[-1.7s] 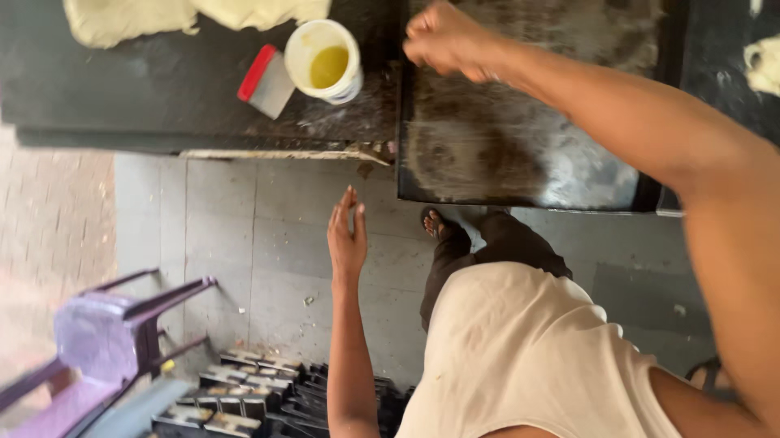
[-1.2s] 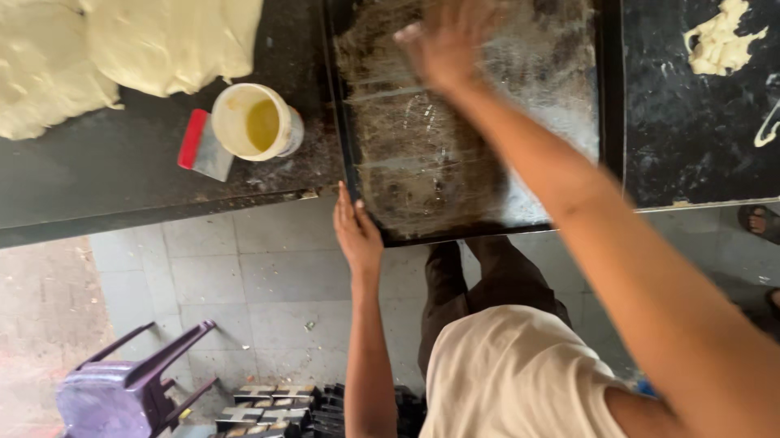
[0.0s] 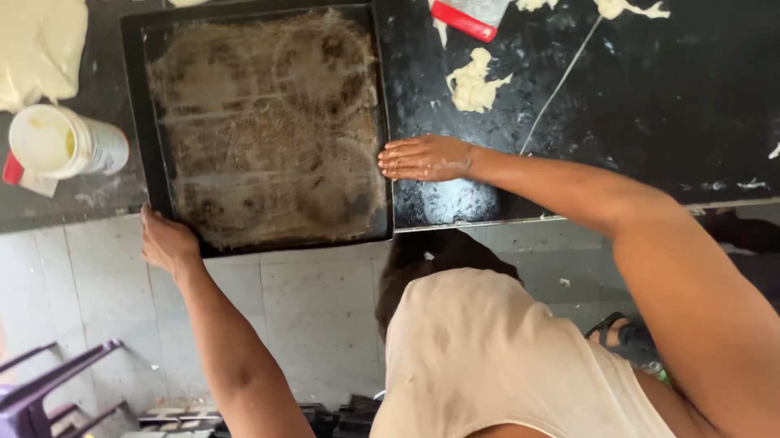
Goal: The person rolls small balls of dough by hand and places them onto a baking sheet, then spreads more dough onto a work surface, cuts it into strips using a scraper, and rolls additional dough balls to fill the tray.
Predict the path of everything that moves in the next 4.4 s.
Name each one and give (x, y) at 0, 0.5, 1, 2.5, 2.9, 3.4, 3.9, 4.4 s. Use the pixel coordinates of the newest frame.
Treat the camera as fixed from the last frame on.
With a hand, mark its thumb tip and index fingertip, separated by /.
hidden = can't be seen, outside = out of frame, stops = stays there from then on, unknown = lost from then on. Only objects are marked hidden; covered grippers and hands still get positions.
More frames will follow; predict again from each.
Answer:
black square baking tray: (262, 128) (315, 82) stops
small dough ball: (475, 85) (475, 85) (489, 83) (462, 58) (483, 29) (501, 45) (515, 39) (503, 45)
left hand: (161, 207)/(144, 196) (403, 151)/(397, 132) (509, 81)/(512, 43) (468, 64)/(466, 51) (491, 49)/(488, 24) (494, 39)/(501, 19) (510, 49)/(506, 27) (482, 58)/(465, 58)

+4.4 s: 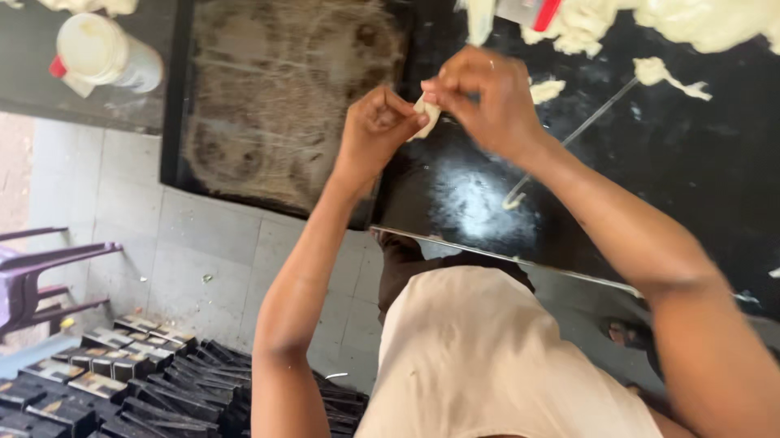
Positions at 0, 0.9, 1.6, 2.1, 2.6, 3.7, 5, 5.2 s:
small dough ball: (425, 114) (383, 162) (371, 193) stops
small dough ball: (546, 91) (546, 91) (467, 81) (477, 91) (457, 57) (454, 117) (395, 165) (387, 172)
small dough ball: (656, 73) (656, 73) (656, 73) (656, 73) (656, 73) (656, 73) (656, 73) (707, 70)
left hand: (419, 117)/(409, 111) (344, 152)/(335, 129) (463, 88)/(466, 62) (462, 102)/(477, 79) (455, 71)/(459, 49) (447, 113)/(456, 88) (381, 159)/(391, 126) (471, 159)/(483, 137)
right hand: (433, 111)/(433, 105) (386, 153)/(370, 144) (480, 101)/(478, 84) (496, 106)/(480, 83) (504, 136)/(507, 126) (476, 149)/(480, 125) (607, 74)/(604, 68) (667, 81)/(670, 64)

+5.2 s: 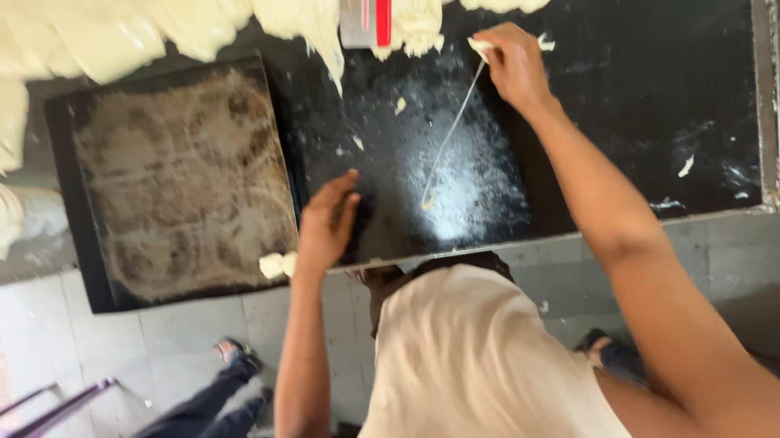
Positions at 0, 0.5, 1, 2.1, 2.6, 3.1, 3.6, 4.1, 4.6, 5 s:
small dough ball: (483, 47) (403, 103) (370, 97) (361, 100) (327, 121) (355, 112) (344, 109) (341, 110) (242, 173) (194, 239)
left hand: (349, 195)/(349, 172) (404, 115)/(396, 94) (368, 120)/(369, 89) (363, 107)/(360, 94) (331, 126)/(329, 112) (362, 130)/(342, 91) (356, 129)/(354, 101) (347, 124)/(340, 117) (259, 165)/(246, 147) (195, 232)/(154, 210)
right hand: (492, 49)/(486, 36) (426, 72)/(423, 36) (419, 106)/(415, 101) (394, 109)/(386, 104) (344, 36)/(345, 18) (363, 111)/(354, 93) (364, 107)/(353, 88) (358, 124)/(346, 92) (269, 171)/(261, 172) (199, 230)/(177, 204)

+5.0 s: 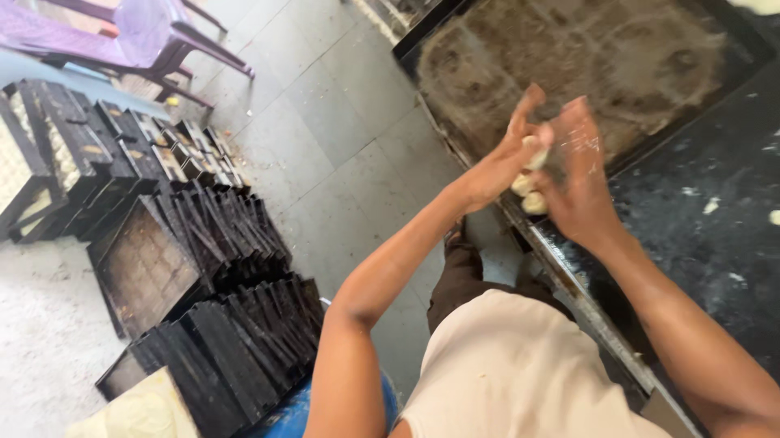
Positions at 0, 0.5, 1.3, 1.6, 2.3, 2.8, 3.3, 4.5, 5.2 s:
small dough ball: (535, 152) (528, 152) (513, 193) stops
large slab of dough: outside outside outside outside outside hidden hidden outside (654, 129)
left hand: (546, 151)/(545, 100) (493, 116)/(495, 91) (586, 194)/(608, 149) (689, 285)/(718, 272) (639, 269)/(658, 255) (489, 219)/(497, 201) outside outside outside
right hand: (550, 155)/(562, 119) (557, 124)/(541, 128) outside outside outside outside outside outside outside/(769, 279)

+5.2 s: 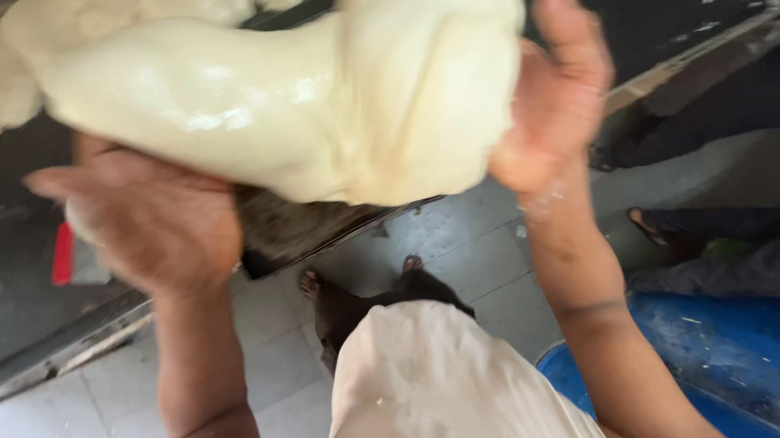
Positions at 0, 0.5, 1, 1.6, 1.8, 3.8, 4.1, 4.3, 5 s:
large slab of dough: (317, 103) outside outside outside outside outside stops
left hand: (40, 206)/(123, 126) outside outside (459, 31)/outside (445, 52)/(449, 12) (455, 40)/(442, 11) (446, 18)/outside outside (443, 14)/(443, 2)

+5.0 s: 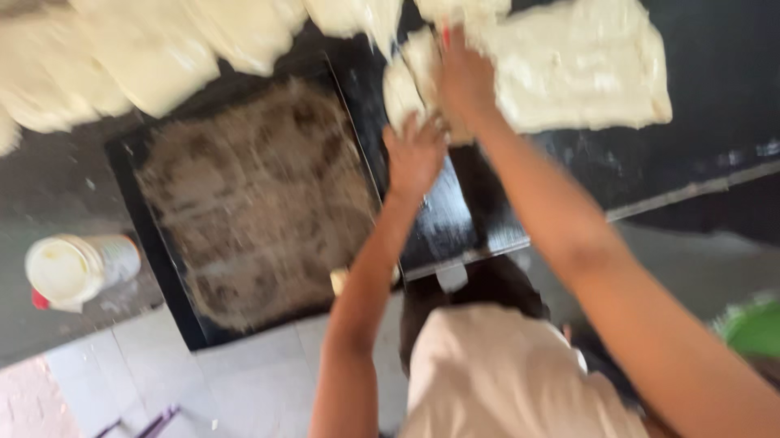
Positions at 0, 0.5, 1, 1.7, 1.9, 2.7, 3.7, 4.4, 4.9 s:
red-handled dough scraper: (445, 44) (438, 20) outside outside (510, 75) (536, 5) (563, 54) (608, 28) hidden
left hand: (435, 137)/(438, 124) (445, 172)/(458, 141) (459, 155)/(443, 130) (500, 165)/(501, 127) (489, 150)/(487, 124) (514, 168)/(521, 134) (535, 152)/(549, 115) (546, 170)/(560, 136) (485, 178)/(482, 157)
right hand: (447, 72)/(451, 51) (444, 21)/outside (470, 34)/(476, 18) (499, 9)/outside (515, 90)/(535, 51) (539, 5)/outside (561, 51)/(594, 13) (605, 48)/(637, 18) (504, 32)/(519, 26)

